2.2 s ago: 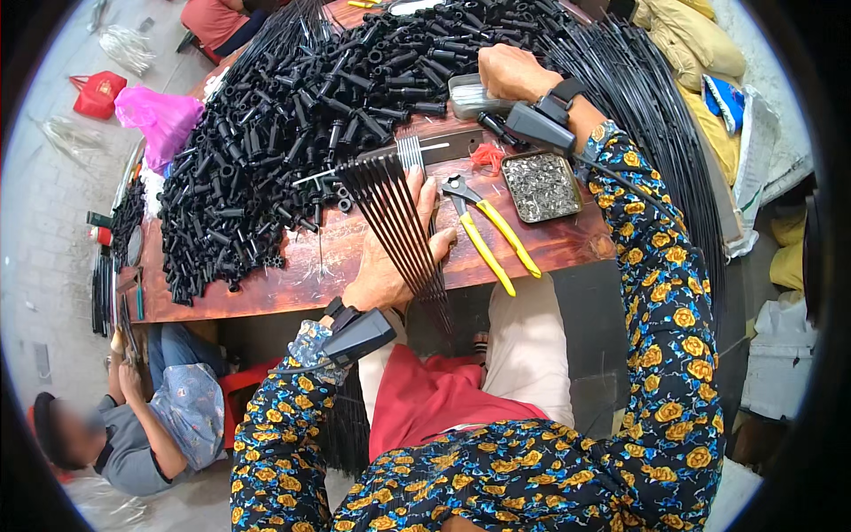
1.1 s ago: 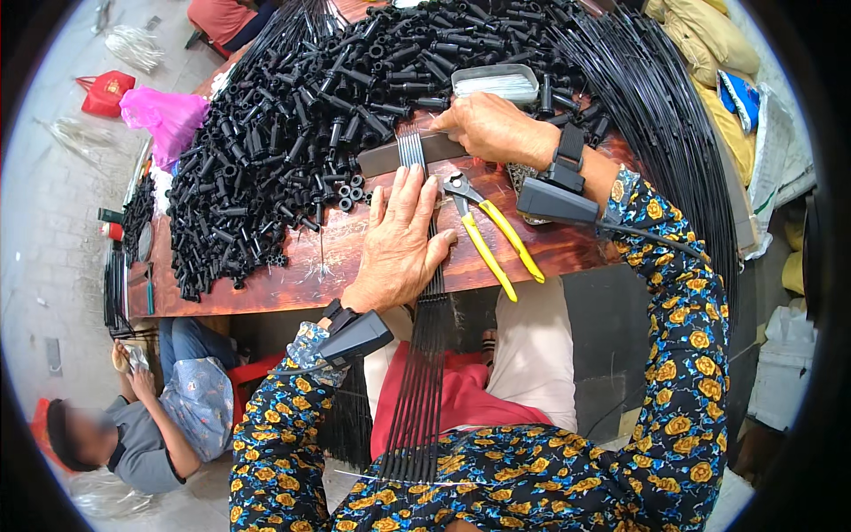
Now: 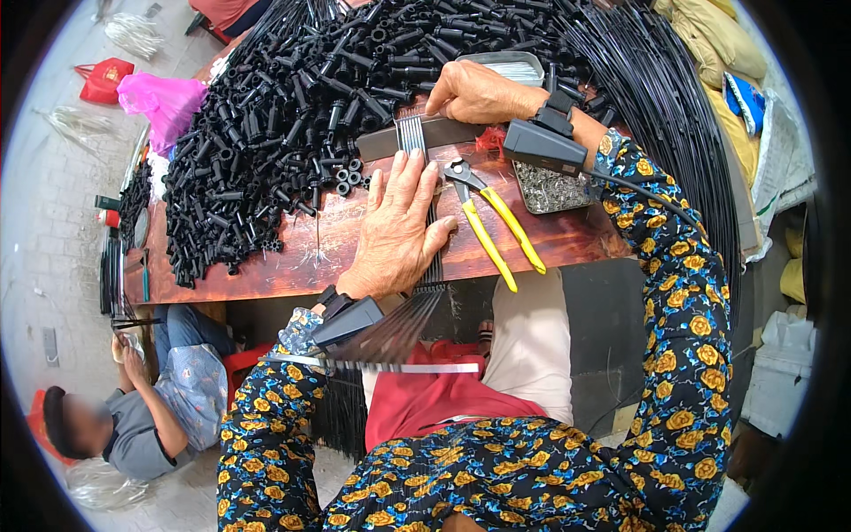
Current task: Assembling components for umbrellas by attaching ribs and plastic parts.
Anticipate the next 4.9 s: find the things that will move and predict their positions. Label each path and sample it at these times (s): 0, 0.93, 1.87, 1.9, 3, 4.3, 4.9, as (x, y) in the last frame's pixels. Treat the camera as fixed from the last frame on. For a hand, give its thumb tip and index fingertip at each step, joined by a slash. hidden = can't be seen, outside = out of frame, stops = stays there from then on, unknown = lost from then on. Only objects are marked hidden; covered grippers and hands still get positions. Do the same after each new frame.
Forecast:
thin metal wire: (379, 366) (382, 334) (411, 384) (414, 386) (363, 310) (355, 347) (359, 361)
thin metal wire: (416, 118) (412, 116) (397, 118) (397, 118) (436, 117) stops
right hand: (448, 111)/(428, 109) (443, 110)/(428, 106) (480, 59)/(473, 52) (499, 50)/(493, 43) (491, 111)/(462, 103) (482, 107)/(441, 103) (478, 106)/(439, 103)

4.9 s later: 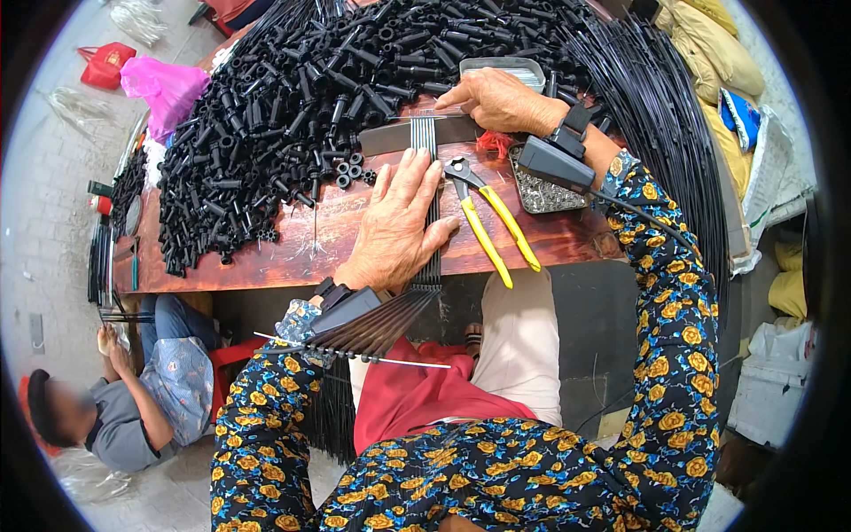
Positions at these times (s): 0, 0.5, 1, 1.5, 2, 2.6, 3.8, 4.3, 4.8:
bundle of black umbrella ribs: (427, 269) (427, 269) (427, 269) (428, 270) (427, 269) (427, 271) (429, 207) (416, 178) (429, 376)
thin metal wire: (350, 355) (346, 363) (345, 359) (343, 364) (336, 372) (345, 374) (375, 269) hidden hidden
left hand: (451, 223)/(435, 165) (451, 223)/(436, 165) (450, 223)/(437, 165) (453, 224)/(438, 167) (449, 225)/(439, 170) (451, 225)/(440, 169) (450, 219)/(454, 164) (376, 95)/(459, 106) (454, 362)/(480, 333)
right hand: (477, 108)/(439, 103) (463, 106)/(439, 102) (465, 108)/(437, 105) (467, 108)/(436, 101) (462, 111)/(441, 107) (463, 110)/(444, 106) (412, 310)/(398, 276) (324, 105)/(350, 112) (379, 107)/(398, 120)

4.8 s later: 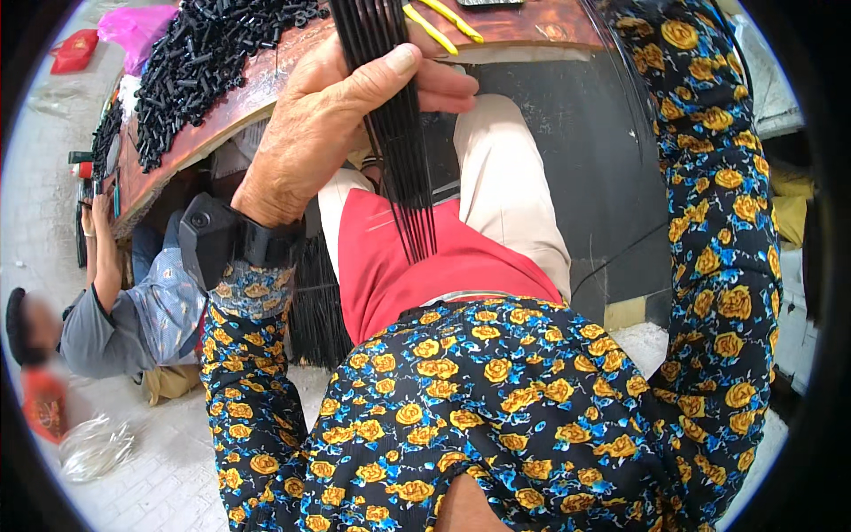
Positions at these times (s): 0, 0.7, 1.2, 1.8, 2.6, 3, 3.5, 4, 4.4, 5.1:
bundle of black umbrella ribs: (390, 106) (315, 104) (312, 107) (414, 47) (386, 160) (360, 135) (361, 130) (456, 219) (429, 250) (417, 251)
thin metal wire: hidden (388, 108) hidden hidden hidden hidden (338, 87) (365, 141) (370, 114) (353, 120)
thin metal wire: hidden (402, 106) hidden hidden hidden hidden (328, 80) (360, 127) (371, 99) (352, 105)
left hand: (407, 44)/(440, 47) (237, 79)/(256, 69) (277, 98)/(288, 83) (310, 157)/(318, 147) (410, 258)/(428, 247) (399, 227)/(391, 220) (221, 41)/(226, 15) (172, 62)/(236, 9) (216, 189)/(240, 176) (335, 152)/(342, 139)
right hand: outside (352, 197)/(341, 151) (336, 73)/(334, 61) outside (309, 104)/(317, 105) (328, 175)/(341, 175) (353, 171)/(363, 180) (383, 214)/(373, 241) (367, 173)/(372, 197) (358, 178)/(372, 204)

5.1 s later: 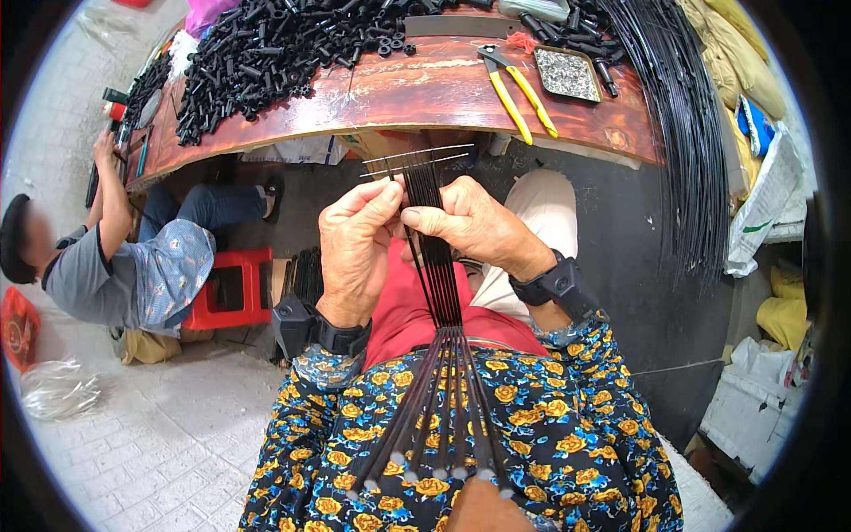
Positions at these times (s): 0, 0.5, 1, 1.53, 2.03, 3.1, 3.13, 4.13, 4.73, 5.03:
bundle of black umbrella ribs: (443, 293) (443, 292) (441, 289) (441, 269) (441, 265) (441, 269) (442, 269) (444, 280) stops
thin metal wire: (415, 165) (423, 162) (423, 163) (428, 160) (436, 157) (421, 162) stops
thin metal wire: (418, 152) (418, 151) (423, 151) (431, 149) (439, 146) (426, 150) (428, 151) (424, 141) stops
black plastic umbrella runner tube: hidden hidden hidden hidden (265, 29) (273, 55) (272, 53) (348, 165) stops
left hand: (393, 189)/(399, 178) (401, 181)/(402, 175) (395, 198)/(402, 176) (255, 58)/(255, 54) (270, 35)/(265, 23) (285, 53)/(281, 56) (292, 55)/(289, 57) (371, 144)/(381, 126) (366, 141)/(375, 121) (364, 142)/(371, 123)
right hand: (408, 218)/(413, 242) (408, 215)/(409, 240) (412, 207)/(408, 227) (419, 203)/(415, 229) (425, 194)/(420, 220) (416, 203)/(414, 230) (416, 203)/(415, 232) (409, 201)/(404, 224) stops

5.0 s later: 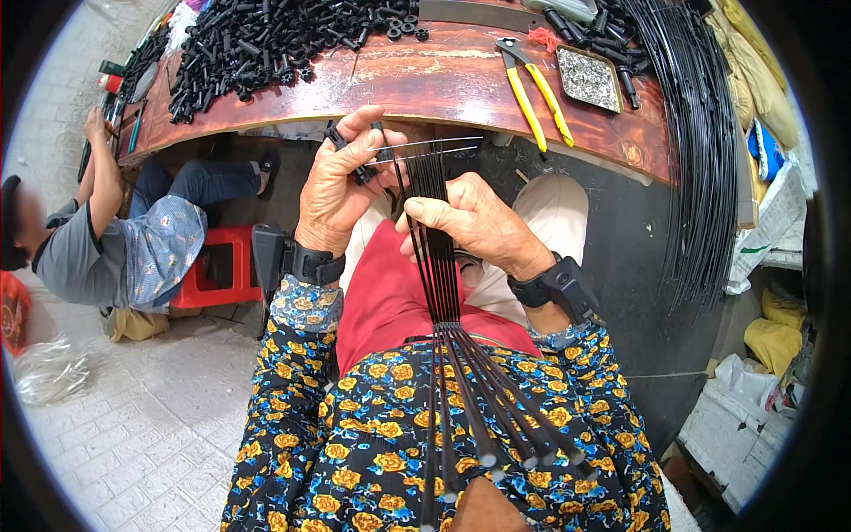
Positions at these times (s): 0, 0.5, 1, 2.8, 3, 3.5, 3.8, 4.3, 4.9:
black plastic umbrella runner tube: (348, 153) (343, 157) (343, 156) (348, 173) (348, 174) (353, 180) (354, 189) (356, 189) (365, 189)
left hand: (368, 135)/(376, 113) (363, 138)/(375, 113) (362, 140)/(371, 113) (385, 146)/(391, 136) (383, 147)/(387, 137) (382, 151)/(380, 137) (370, 153)/(380, 141) (366, 152)/(381, 140) (368, 157)/(384, 125)
right hand: (411, 204)/(403, 229) (410, 208)/(405, 233) (409, 206)/(405, 233) (415, 207)/(417, 224) (410, 209)/(415, 228) (401, 189)/(428, 209) (408, 187)/(404, 208) (410, 193)/(406, 214) (417, 194)/(411, 207)

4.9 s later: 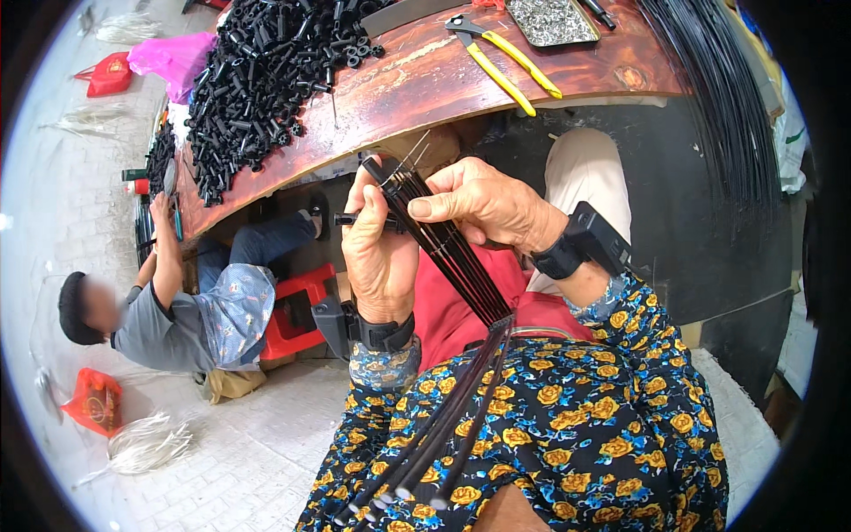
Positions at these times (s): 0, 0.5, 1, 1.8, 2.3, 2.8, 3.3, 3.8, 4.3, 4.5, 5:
thin metal wire: (410, 168) (410, 160) (417, 159) (421, 149) (428, 147) (429, 149) (429, 155) (429, 157) (426, 156) (429, 150) (421, 153)
thin metal wire: (406, 157) (404, 153) (414, 149) (417, 141) (424, 141) (426, 140) (425, 145) (425, 149) (422, 148) (424, 143) (414, 147)
black plastic umbrella runner tube: (368, 221) (367, 215) (374, 213) (378, 216) (348, 125) (372, 116) (389, 123) (388, 130) (384, 133) (386, 131) (376, 133)
small black plastic umbrella cap: (374, 170) (380, 163) (388, 161) (396, 148) (400, 147) (404, 146) hidden hidden hidden hidden hidden
left hand: (358, 193)/(364, 157) (369, 182)/(361, 149) (374, 182)/(367, 152) (376, 189)/(381, 166) (339, 123)/(349, 103) (367, 122)/(378, 93) (388, 130)/(396, 100) (382, 141)/(395, 100) (377, 148)/(390, 97) (383, 146)/(392, 93) (386, 168)/(367, 93)
right hand: (416, 209)/(420, 221) (411, 187)/(419, 207) (407, 186)/(393, 157) (417, 178)/(400, 161) (423, 180)/(413, 171) (426, 180)/(418, 173) (429, 181)/(417, 170) (428, 190)/(417, 183) (425, 182)/(418, 181) stops

